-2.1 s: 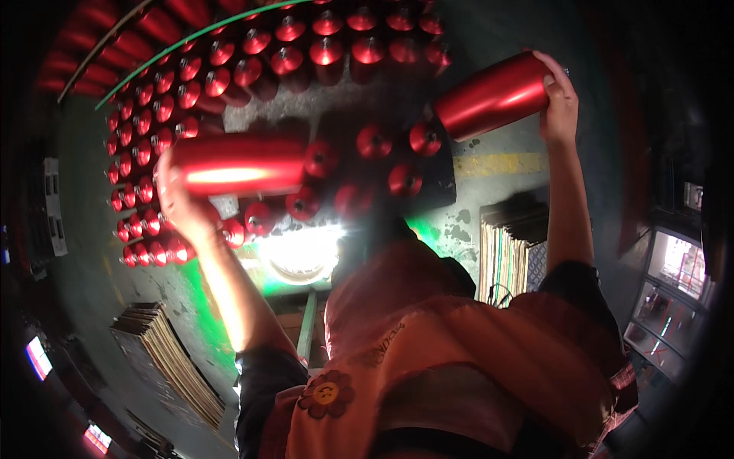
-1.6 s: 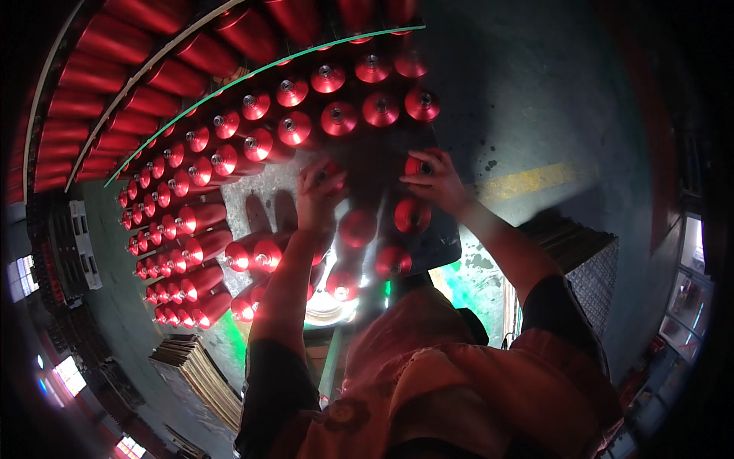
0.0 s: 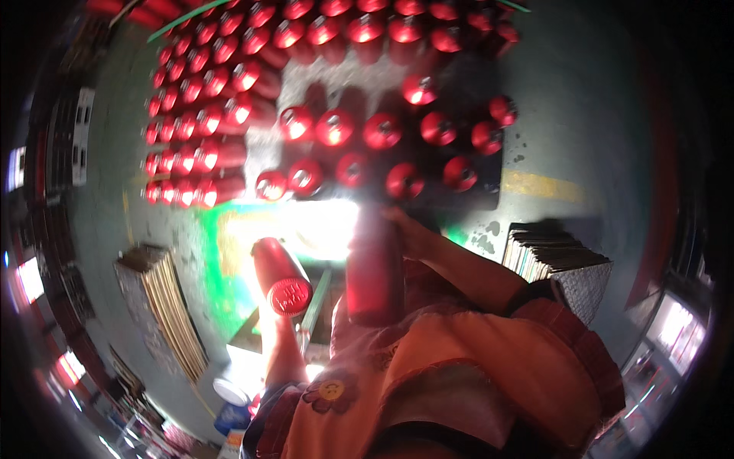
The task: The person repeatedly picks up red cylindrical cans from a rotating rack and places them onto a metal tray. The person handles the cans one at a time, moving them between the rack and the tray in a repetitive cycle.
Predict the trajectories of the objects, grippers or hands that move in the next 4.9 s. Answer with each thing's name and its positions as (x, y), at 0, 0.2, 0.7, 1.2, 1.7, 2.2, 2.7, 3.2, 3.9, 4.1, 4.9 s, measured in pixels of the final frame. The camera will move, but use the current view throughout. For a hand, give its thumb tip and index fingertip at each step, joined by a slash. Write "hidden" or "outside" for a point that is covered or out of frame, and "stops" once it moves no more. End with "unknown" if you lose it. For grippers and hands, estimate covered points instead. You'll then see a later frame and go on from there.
red metallic bottle: (282, 275) (269, 286) (265, 292) (218, 217) (249, 143) (253, 159) hidden hidden hidden hidden hidden
red metallic bottle: (375, 266) (327, 278) (306, 293) (406, 253) (510, 217) (500, 194) stops
red metallic bottle: hidden hidden hidden hidden hidden (404, 31) (401, 35) (307, 114) (280, 285) (278, 285) (228, 209)
red metallic bottle: hidden hidden hidden hidden hidden (446, 40) (437, 40) (475, 62) (321, 286) (318, 289) (337, 89)
left hand: (278, 261)/(269, 241) (297, 263)/(290, 252) (309, 266)/(307, 254) (195, 217)/(184, 205) (266, 145)/(257, 130) (259, 141)/(259, 128) (414, 49)/(418, 31) (260, 126)/(249, 106) (277, 272)/(286, 259) (278, 271)/(288, 259) (239, 209)/(224, 200)
right hand: (381, 212)/(363, 215) (316, 247)/(301, 249) (288, 260)/(281, 265) (409, 208)/(388, 206) (520, 225)/(530, 208) (497, 196)/(502, 180) (427, 60)/(422, 40) (501, 65)/(496, 42) (320, 258)/(305, 260) (316, 264)/(301, 265) (361, 58)/(348, 37)

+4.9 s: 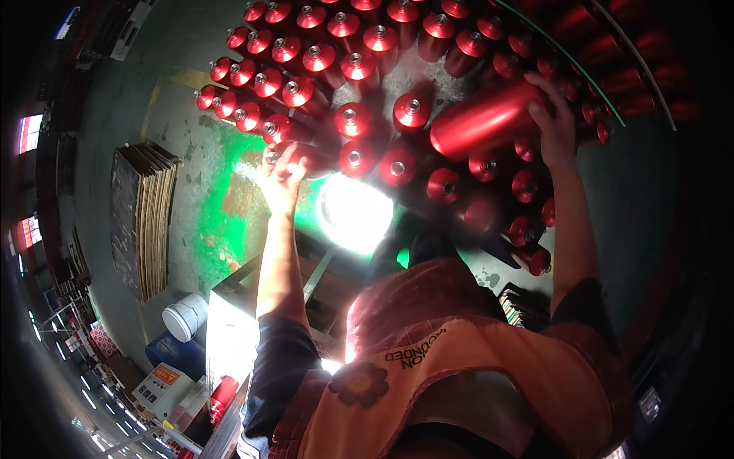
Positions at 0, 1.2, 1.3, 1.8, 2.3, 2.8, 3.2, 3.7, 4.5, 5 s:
red metallic bottle: hidden (475, 43) (480, 42) (307, 176) (290, 228) (293, 241) (355, 338) (239, 427) (220, 450) (220, 450)
red metallic bottle: hidden (524, 62) (543, 65) (567, 195) (369, 243) (374, 293) (414, 391) (374, 440) (219, 415) (219, 442)
left hand: (303, 164)/(292, 147) (469, 66)/(480, 48) (468, 66)/(478, 47) (273, 170)/(273, 143) (295, 226)/(315, 218) (309, 275)/(323, 268) (340, 347)/(348, 338) (224, 434)/(216, 429) (261, 418)/(265, 413) (260, 416)/(258, 405)
right hand: (524, 107)/(520, 81) (487, 82)/(486, 65) (500, 81)/(500, 64) (541, 169)/(526, 145) (370, 207)/(348, 218) (384, 229)/(359, 233) (425, 309)/(399, 319) (384, 370)/(370, 382) (219, 381)/(210, 381) (255, 419)/(258, 408)

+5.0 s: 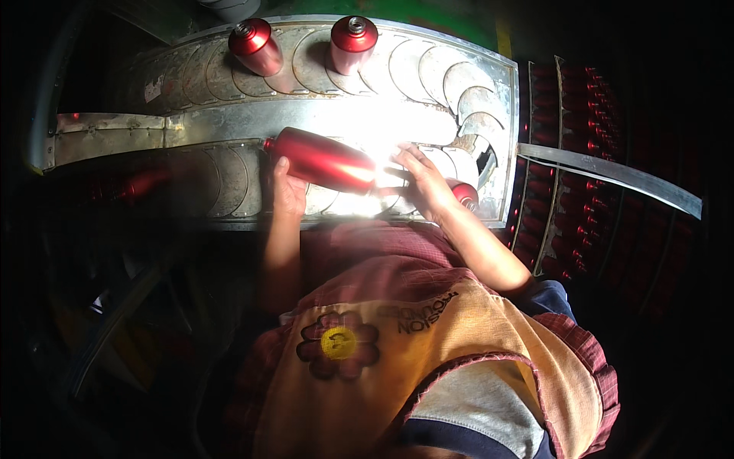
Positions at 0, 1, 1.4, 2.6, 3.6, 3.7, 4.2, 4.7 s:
red metallic bottle: (323, 161) (437, 143) (496, 154) (490, 227) (354, 359) (350, 358) (364, 357) (434, 365)
left hand: (286, 156)/(288, 139) (318, 81)/(381, 53) (407, 74)/(464, 47) (428, 176)/(482, 136) (302, 410)/(298, 373) (280, 397)/(278, 358) (289, 383)/(288, 351) (440, 425)/(398, 390)
right hand: (394, 146)/(385, 142) (466, 210)/(508, 141) (495, 226)/(532, 167) (503, 272)/(505, 209) (408, 316)/(378, 307) (408, 335)/(372, 320) (424, 352)/(385, 335) (429, 327)/(457, 329)

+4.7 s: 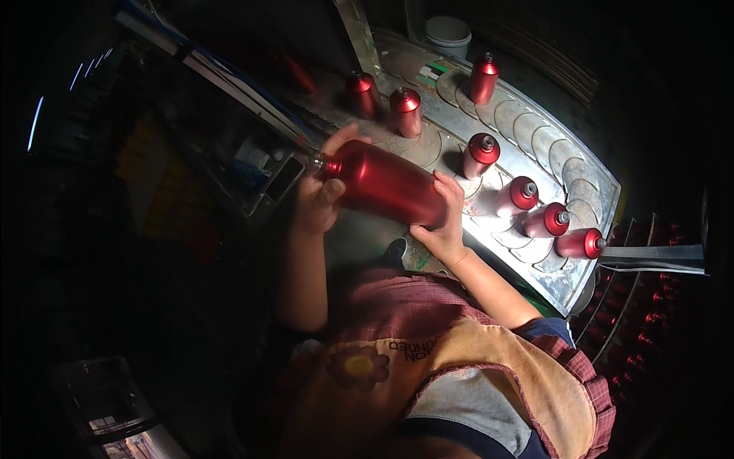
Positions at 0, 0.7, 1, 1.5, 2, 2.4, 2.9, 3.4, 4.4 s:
red metallic bottle: (388, 186) (485, 193) (508, 201) (506, 201) (510, 211) (523, 227) (514, 210) (497, 206) (277, 196)
left hand: (330, 181)/(349, 129) (433, 188)/(421, 147) (438, 222)/(478, 223) (444, 220)/(481, 216) (445, 235)/(456, 198) (472, 257)/(469, 203) (482, 243)/(466, 203) (471, 250)/(453, 200) (289, 218)/(288, 197)
right hand: (413, 221)/(433, 180) (479, 218)/(473, 168) (520, 206)/(494, 180) (517, 233)/(497, 178) (554, 223)/(533, 164) (566, 216)/(548, 180) (553, 196)/(540, 181) (541, 184)/(518, 174) (331, 187)/(330, 167)

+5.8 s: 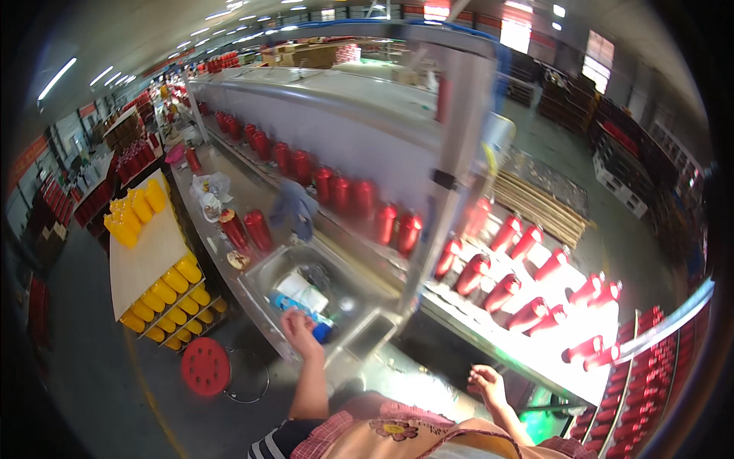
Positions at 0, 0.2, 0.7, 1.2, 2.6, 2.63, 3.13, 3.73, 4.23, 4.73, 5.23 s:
red metallic bottle: hidden hidden hidden hidden hidden hidden hidden (610, 429) (614, 294) (513, 213) (536, 219)
red metallic bottle: hidden hidden hidden hidden hidden hidden hidden hidden (485, 308) (464, 249) (467, 262)
red metallic bottle: hidden hidden hidden hidden hidden hidden hidden (601, 453) (637, 373) (619, 270) (575, 266)
red metallic bottle: hidden hidden hidden hidden hidden hidden hidden outside (596, 415) (583, 339) (536, 329)
left hand: (301, 312)/(293, 308) (424, 355)/(422, 350) (576, 409)/(575, 406) (631, 405)/(629, 407) unknown
right hand: (473, 377)/(473, 371) (504, 401)/(505, 394) (571, 445)/(572, 440) outside unknown

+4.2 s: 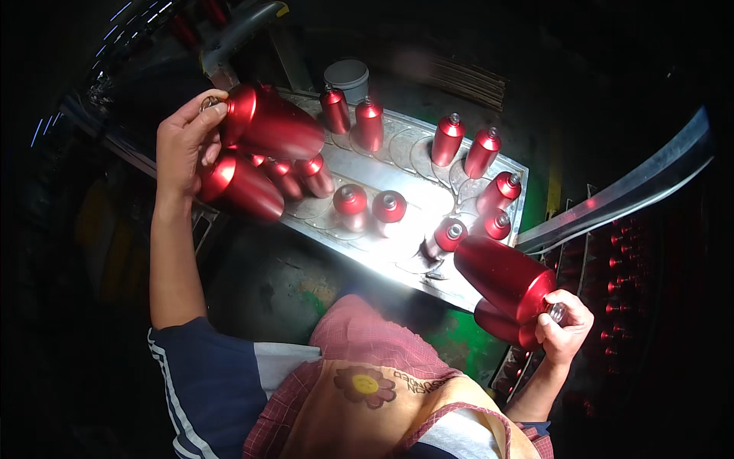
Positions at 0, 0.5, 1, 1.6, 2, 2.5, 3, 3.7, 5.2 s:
red metallic bottle: (272, 124) (295, 81) (303, 77) hidden hidden hidden hidden hidden hidden
red metallic bottle: (241, 187) (298, 134) (291, 145) (397, 199) (397, 199) (407, 192) (340, 192) (281, 248) hidden
red metallic bottle: (505, 277) (421, 94) (382, 113) hidden hidden hidden hidden hidden hidden
red metallic bottle: (506, 324) (456, 210) (403, 203) (439, 222) (439, 222) (439, 222) (439, 222) (501, 240) (513, 243)
red metallic bottle: hidden hidden hidden (451, 243) (451, 243) (553, 291) hidden hidden hidden
left hand: (225, 107)/(231, 98) (290, 65)/(288, 65) (294, 66)/(292, 66) (430, 132)/(431, 128) (454, 164)/(454, 153) (476, 182)/(469, 169) (453, 202)/(442, 181) (368, 281)/(347, 272) (563, 257)/(564, 248)
right hand: (536, 318)/(545, 298) (440, 91)/(442, 82) (388, 104)/(392, 99) (459, 156)/(460, 148) (537, 242)/(550, 230) (553, 285)/(558, 277) (574, 265)/(579, 248) (552, 264)/(556, 244) (579, 273)/(581, 261)

